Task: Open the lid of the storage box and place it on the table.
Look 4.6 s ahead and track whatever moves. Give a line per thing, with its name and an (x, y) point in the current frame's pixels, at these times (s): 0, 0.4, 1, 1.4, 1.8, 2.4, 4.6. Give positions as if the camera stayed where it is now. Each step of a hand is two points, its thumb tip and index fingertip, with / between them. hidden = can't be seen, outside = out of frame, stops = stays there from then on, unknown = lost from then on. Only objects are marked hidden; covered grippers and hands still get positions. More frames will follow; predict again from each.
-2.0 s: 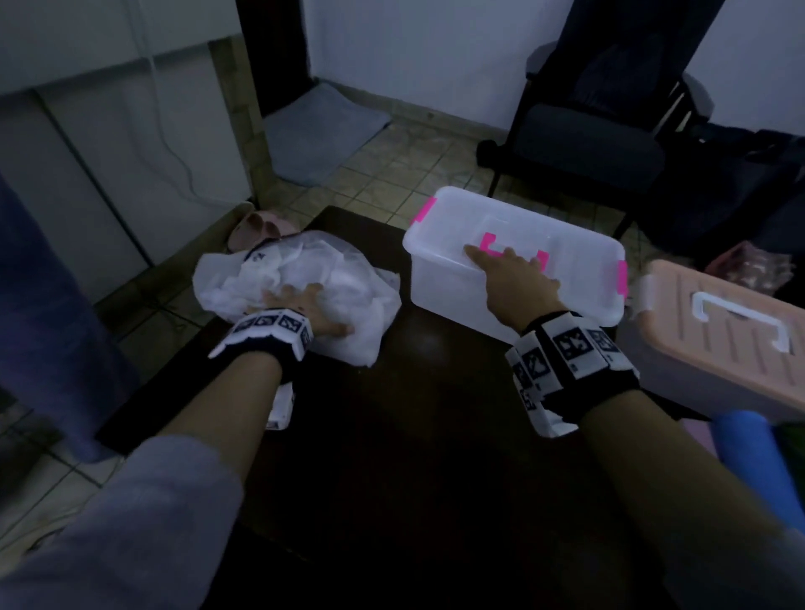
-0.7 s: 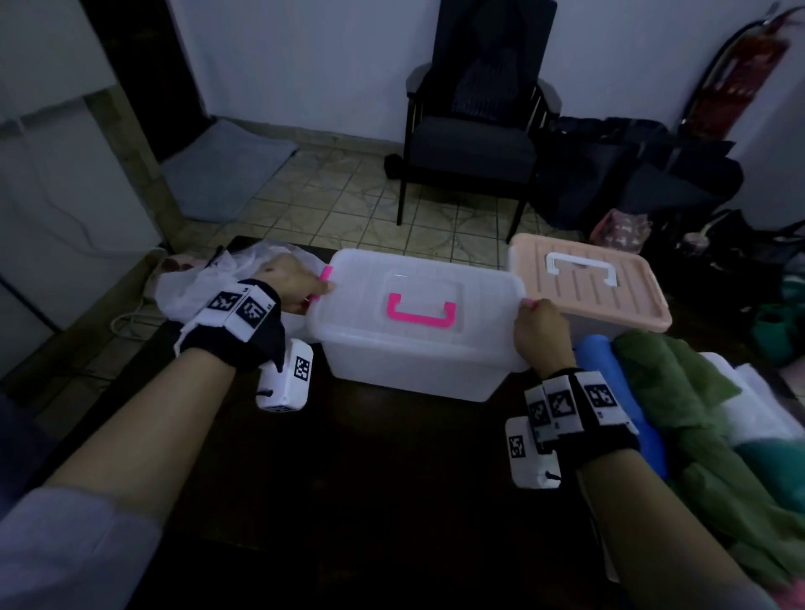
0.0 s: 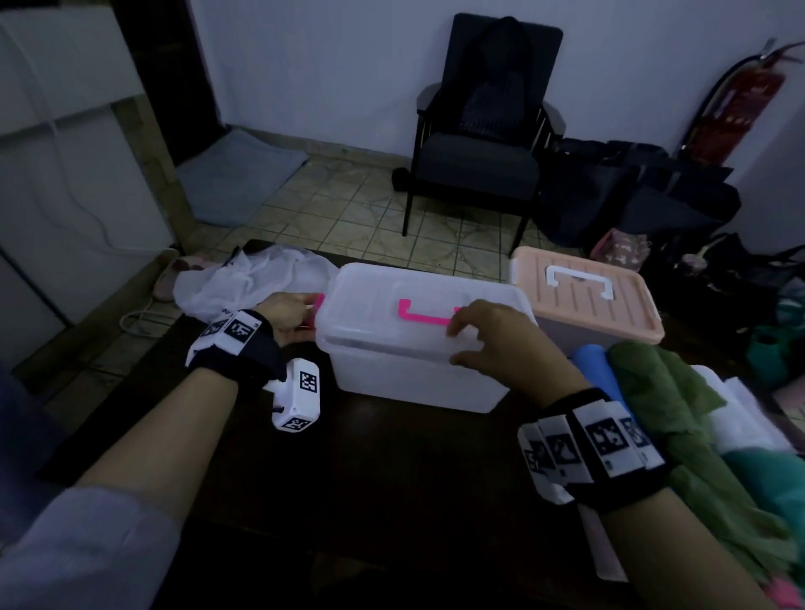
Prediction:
clear lid with pink handle: (425, 309) (434, 249) (388, 251) (379, 275) (374, 288) (393, 281) (393, 281)
left hand: (316, 317)/(334, 300) (314, 302)/(326, 312) (285, 275)/(289, 286) (304, 275)/(296, 299) (309, 299)/(289, 285) (408, 191)/(389, 199) (509, 252)/(508, 263)
right hand: (448, 353)/(445, 327) (470, 215)/(466, 214) (405, 199)/(406, 201) (396, 238)/(394, 239) (399, 239)/(393, 225) (636, 229)/(638, 236) (580, 277)/(579, 265)

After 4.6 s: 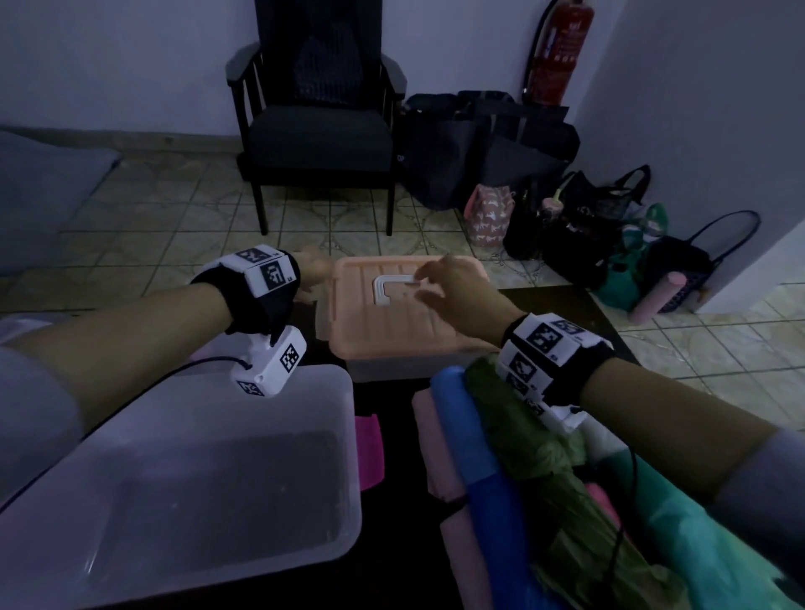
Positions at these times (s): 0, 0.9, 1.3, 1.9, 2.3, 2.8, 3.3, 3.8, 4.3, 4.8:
large clear storage box with pink latches: (189, 488) (189, 488) (189, 488) (189, 488) (189, 488) (189, 488) (189, 524) (180, 523) (173, 507) outside
peach lid with white handle: (405, 306) (522, 230) (542, 296) (532, 317) (545, 329) stops
left hand: (328, 272)/(333, 284) (301, 311)/(312, 313) (292, 314)/(304, 313) (293, 312)/(307, 311) (296, 284)/(291, 291) (157, 267)/(130, 246) (171, 500)/(182, 446) (140, 587)/(106, 595) (144, 585)/(149, 561) outside
right hand: (415, 290)/(414, 271) (576, 205)/(584, 192) (591, 306)/(598, 289) (537, 340)/(542, 328) (524, 321)/(545, 310) (447, 305)/(463, 288) outside/(391, 557) outside/(360, 545) outside/(364, 536) outside/(358, 537)

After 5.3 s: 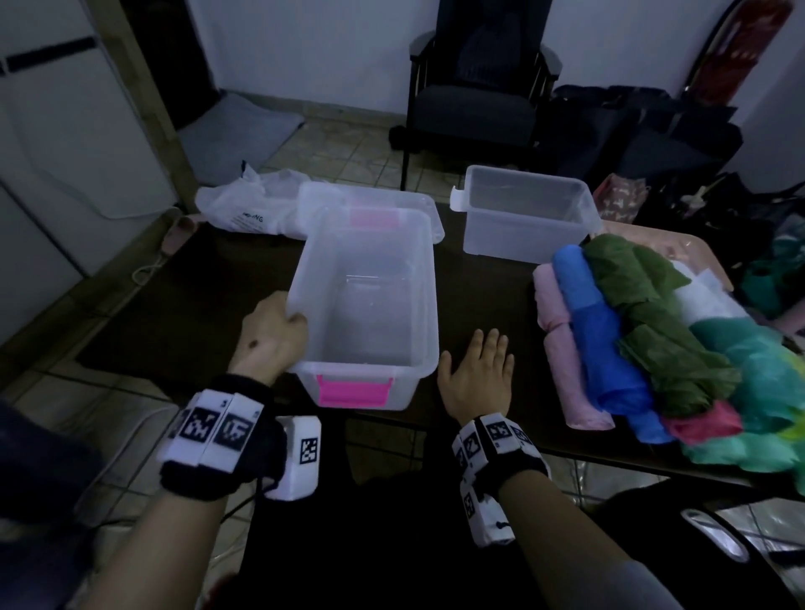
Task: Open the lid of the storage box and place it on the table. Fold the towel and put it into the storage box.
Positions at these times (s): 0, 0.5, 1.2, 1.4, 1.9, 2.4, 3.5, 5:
large clear storage box with pink latches: (367, 302) (335, 286) (314, 277) stops
olive green towel: (677, 360) (677, 360) (677, 360) (677, 360) (669, 350) (699, 341) (482, 323) (468, 321)
left hand: (296, 314)/(296, 301) (271, 283)/(269, 270) (414, 265)/(412, 232) (506, 367)/(491, 332) (492, 371)/(462, 336) (493, 373)/(464, 337) (448, 285)/(438, 295) (481, 323)/(486, 310)
right hand: (447, 351)/(483, 327) (446, 353)/(483, 330) (488, 346)/(493, 324) (595, 316)/(615, 295) (627, 352)/(669, 353) (658, 317)/(692, 337) (520, 326)/(514, 321) (476, 388)/(464, 328)

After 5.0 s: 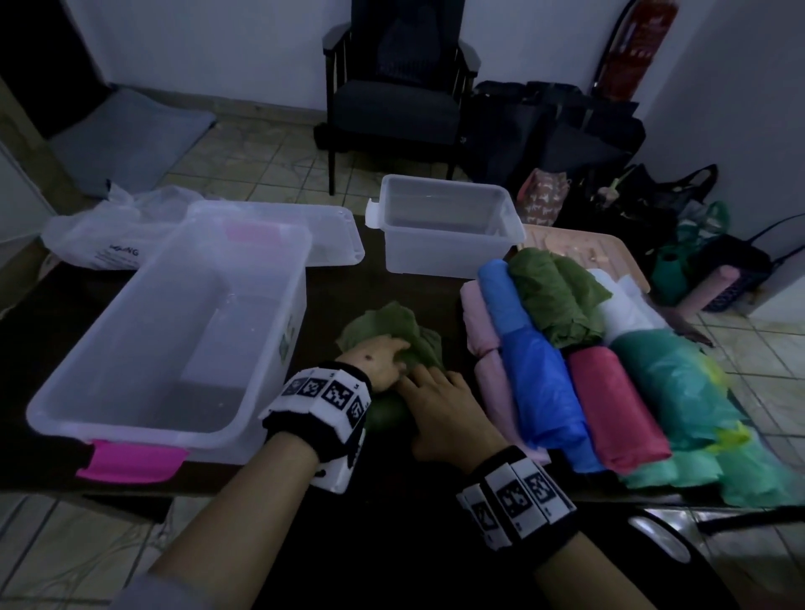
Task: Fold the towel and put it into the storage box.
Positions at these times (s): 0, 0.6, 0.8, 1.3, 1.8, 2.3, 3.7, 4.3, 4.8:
olive green towel: (390, 358) (393, 368) (393, 368) (397, 358) (392, 369) (393, 380) (382, 399) (225, 282) (139, 348)
left hand: (404, 360)/(411, 341) (398, 379)/(410, 339) (399, 380)/(408, 338) (394, 420)/(400, 375) (376, 419)/(398, 389) (371, 419)/(388, 375) (373, 402)/(392, 370) (75, 349)/(71, 363) (4, 418)/(41, 397)
right hand: (403, 438)/(386, 367) (401, 442)/(387, 398) (403, 439)/(388, 389) (403, 399)/(405, 378) (388, 428)/(387, 379) (392, 420)/(394, 383) (375, 419)/(379, 378) (219, 270)/(233, 241) (154, 372)/(189, 335)

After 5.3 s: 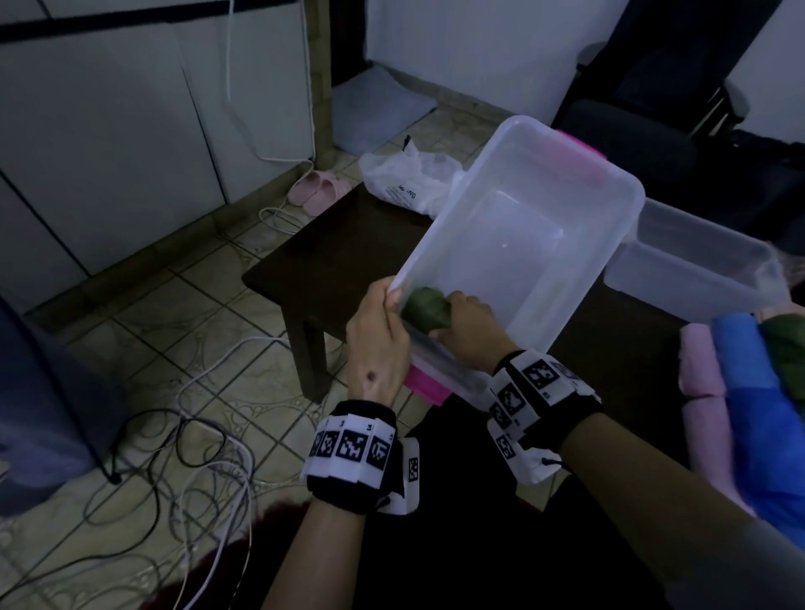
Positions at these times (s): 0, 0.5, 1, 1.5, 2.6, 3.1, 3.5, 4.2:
large clear storage box with pink latches: (513, 258) (497, 259) (487, 265) (485, 271) (476, 267) stops
olive green towel: (429, 309) (428, 327) (461, 319) stops
dark blue towel: (767, 453) (767, 453) (767, 453) (767, 453) (756, 444) (752, 425) (617, 366) (592, 398)
left hand: (388, 291)/(398, 280) (384, 284)/(392, 276) (402, 258)/(400, 261) (411, 249)/(399, 250) (606, 402)/(578, 359) (607, 401)/(581, 358) (565, 376)/(569, 350) (568, 354)/(558, 356)
right hand: (430, 331)/(447, 307) (418, 332)/(445, 333) (519, 259)/(534, 225) (543, 279)/(524, 295) (738, 422)/outside (727, 403)/(763, 418) (618, 388)/(630, 356) (580, 431)/(600, 377)

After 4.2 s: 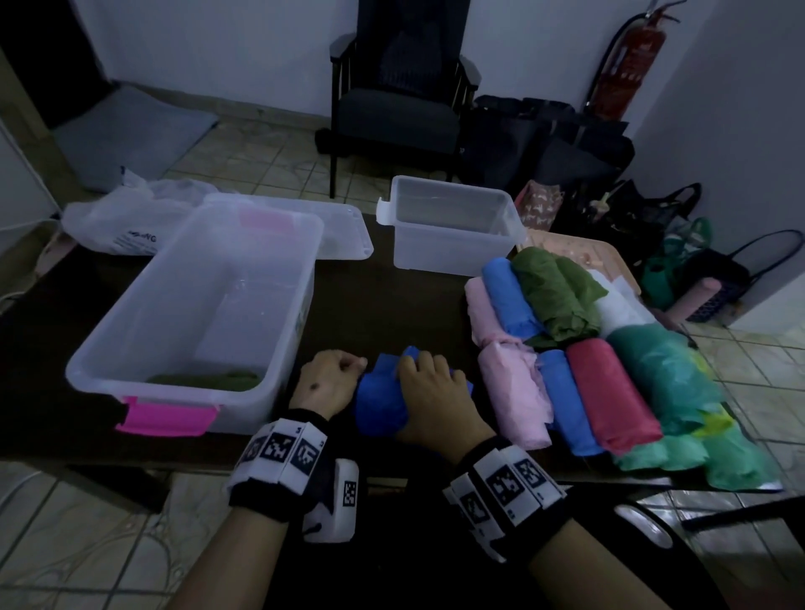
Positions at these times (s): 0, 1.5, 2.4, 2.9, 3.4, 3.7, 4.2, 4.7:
dark blue towel: (396, 392) (398, 373) (388, 376) (388, 371) (388, 363) (400, 377) (413, 370) (415, 383)
left hand: (361, 357)/(360, 361) (406, 305)/(399, 278) (410, 379)/(411, 339) (392, 363)/(393, 352) (380, 439)/(390, 392) (396, 449)/(402, 409) (399, 426)/(413, 381) (402, 420)/(413, 393)
right hand: (390, 433)/(397, 368) (401, 449)/(378, 399) (398, 466)/(382, 401) (394, 455)/(387, 396) (401, 447)/(391, 370) (419, 433)/(412, 406) (411, 423)/(408, 383) (409, 461)/(416, 424)

